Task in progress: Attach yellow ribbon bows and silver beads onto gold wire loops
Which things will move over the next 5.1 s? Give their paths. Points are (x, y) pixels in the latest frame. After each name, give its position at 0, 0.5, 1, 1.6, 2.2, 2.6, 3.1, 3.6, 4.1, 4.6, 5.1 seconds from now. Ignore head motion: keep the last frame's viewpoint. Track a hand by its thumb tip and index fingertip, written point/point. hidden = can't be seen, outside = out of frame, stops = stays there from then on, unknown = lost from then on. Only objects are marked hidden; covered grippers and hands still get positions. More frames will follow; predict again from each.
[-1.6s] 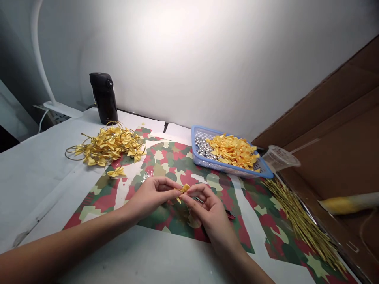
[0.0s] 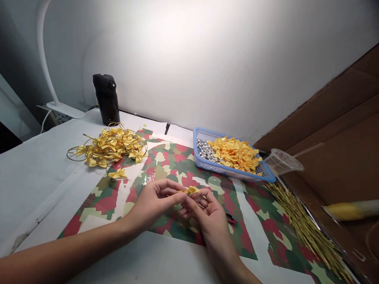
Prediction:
yellow ribbon bow with gold loop and silver bead: (190, 191) (183, 187) (182, 186) (183, 187) (184, 186) (188, 187) (181, 184) (177, 186) (175, 189) (174, 184) (173, 187)
left hand: (187, 194)/(184, 193) (182, 187)/(168, 185) (181, 186)/(165, 187) (184, 187)/(178, 186) (182, 185)/(180, 187) (186, 190)/(178, 191) (180, 184)/(165, 187) (177, 186)/(165, 188) (176, 190)/(167, 193) (174, 183)/(159, 189) (173, 188)/(161, 193)
right hand: (185, 194)/(192, 198) (185, 202)/(192, 198) (184, 202)/(181, 207) (185, 195)/(184, 204) (186, 193)/(185, 202) (185, 199)/(182, 207) (190, 197)/(185, 194) (182, 186)/(187, 186) (174, 180)/(181, 178) (176, 178)/(185, 182) (182, 185)/(185, 194)

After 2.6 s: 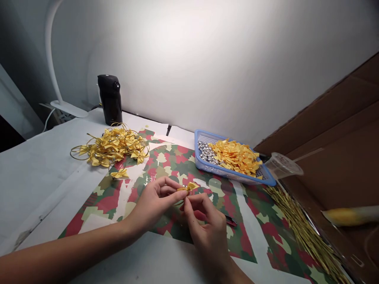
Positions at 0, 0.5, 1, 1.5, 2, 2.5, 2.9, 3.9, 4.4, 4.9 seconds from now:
yellow ribbon bow with gold loop and silver bead: (189, 188) (182, 185) (179, 186) (177, 189) (176, 185) (176, 188) (174, 190) (179, 183) stops
left hand: (188, 191)/(179, 192) (182, 185)/(167, 187) (179, 187)/(166, 188) (178, 190)/(169, 193) (176, 184)/(161, 189) (175, 189)/(163, 194) (175, 190)/(164, 193) (176, 184)/(161, 190) stops
right hand: (186, 200)/(183, 208) (191, 198)/(186, 195) (185, 186)/(189, 187) (177, 181)/(183, 179) (178, 179)/(187, 183) (184, 186)/(187, 195) (182, 186)/(181, 198) (189, 187)/(194, 198) (193, 189)/(199, 202) (196, 185)/(199, 197)

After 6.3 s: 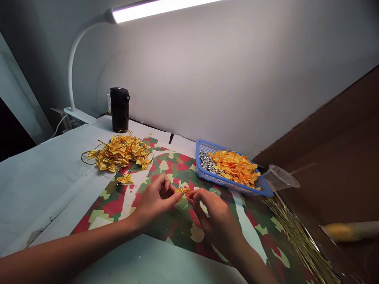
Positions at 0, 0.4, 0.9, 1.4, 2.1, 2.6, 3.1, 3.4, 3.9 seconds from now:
left hand: (183, 191)/(165, 191) (186, 191)/(168, 190) (189, 191)/(180, 187) (189, 192)/(181, 187) (189, 193)/(180, 188) (190, 194)/(183, 190) (188, 192)/(183, 192) stops
right hand: (196, 197)/(192, 208) (194, 201)/(191, 206) (191, 202)/(180, 193) (191, 202)/(179, 190) (190, 200)/(183, 199) (185, 197)/(185, 203) stops

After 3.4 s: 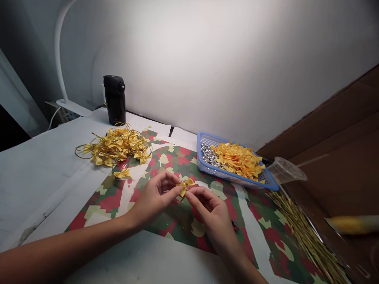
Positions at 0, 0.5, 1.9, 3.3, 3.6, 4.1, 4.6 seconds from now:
yellow ribbon bow with gold loop and silver bead: (185, 186) (186, 187) (185, 204) (193, 207) stops
left hand: (186, 185)/(179, 186) (187, 185)/(182, 185) (190, 203)/(182, 195) (194, 205)/(186, 200) (194, 207)/(186, 201) stops
right hand: (186, 192)/(184, 198) (184, 192)/(184, 200) (187, 192)/(189, 201) (206, 181)/(204, 189) (222, 175)/(218, 178) (230, 174)/(227, 176) (232, 174)/(232, 177)

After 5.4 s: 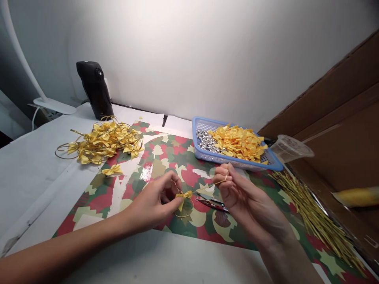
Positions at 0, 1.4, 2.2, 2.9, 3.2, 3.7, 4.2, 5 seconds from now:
yellow ribbon bow with gold loop and silver bead: (184, 197) (185, 196) (186, 198) (190, 210) (187, 206) (186, 207) (186, 214) (182, 206)
left hand: (185, 198)/(179, 194) (188, 198)/(188, 197) (187, 199)/(186, 205) (183, 207)/(182, 214) (185, 206)/(180, 211) (185, 201)/(181, 203) (186, 207)/(197, 211) (179, 205)/(197, 204)
right hand: (228, 167)/(227, 169) (227, 170)/(230, 178) (233, 171)/(237, 180) (199, 174)/(202, 182) (203, 183)/(201, 179) (199, 219)/(189, 231) (197, 226)/(188, 230) (221, 201)/(215, 205)

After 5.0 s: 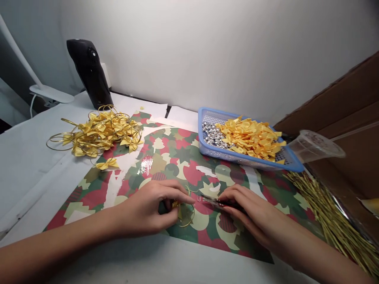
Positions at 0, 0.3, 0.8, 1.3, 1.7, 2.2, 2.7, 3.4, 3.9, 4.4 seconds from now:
yellow ribbon bow with gold loop and silver bead: (180, 207) (179, 206) (178, 206) (178, 208) (179, 208) (178, 209) (178, 210) (178, 210) (178, 209) (175, 201)
metal thread snips: (218, 204) (225, 204) (206, 214) (199, 215) (196, 224) (195, 228) (193, 227) (193, 227) (193, 227) (220, 214)
left hand: (177, 206)/(198, 205) (174, 206)/(198, 203) (173, 208)/(193, 200) (172, 209)/(192, 204) (173, 210)/(191, 204) (174, 211)/(190, 205) (174, 211)/(190, 206) (175, 210)/(189, 207) (175, 210)/(190, 204) (169, 206)/(191, 202)
right hand: (225, 203)/(218, 206) (224, 199)/(214, 205) (210, 214)/(197, 214) (200, 216)/(198, 219) (196, 221)/(195, 220) (193, 219)/(194, 221) (191, 220)/(194, 223) (190, 220)/(193, 221) (189, 221)/(194, 222) (218, 215)/(217, 205)

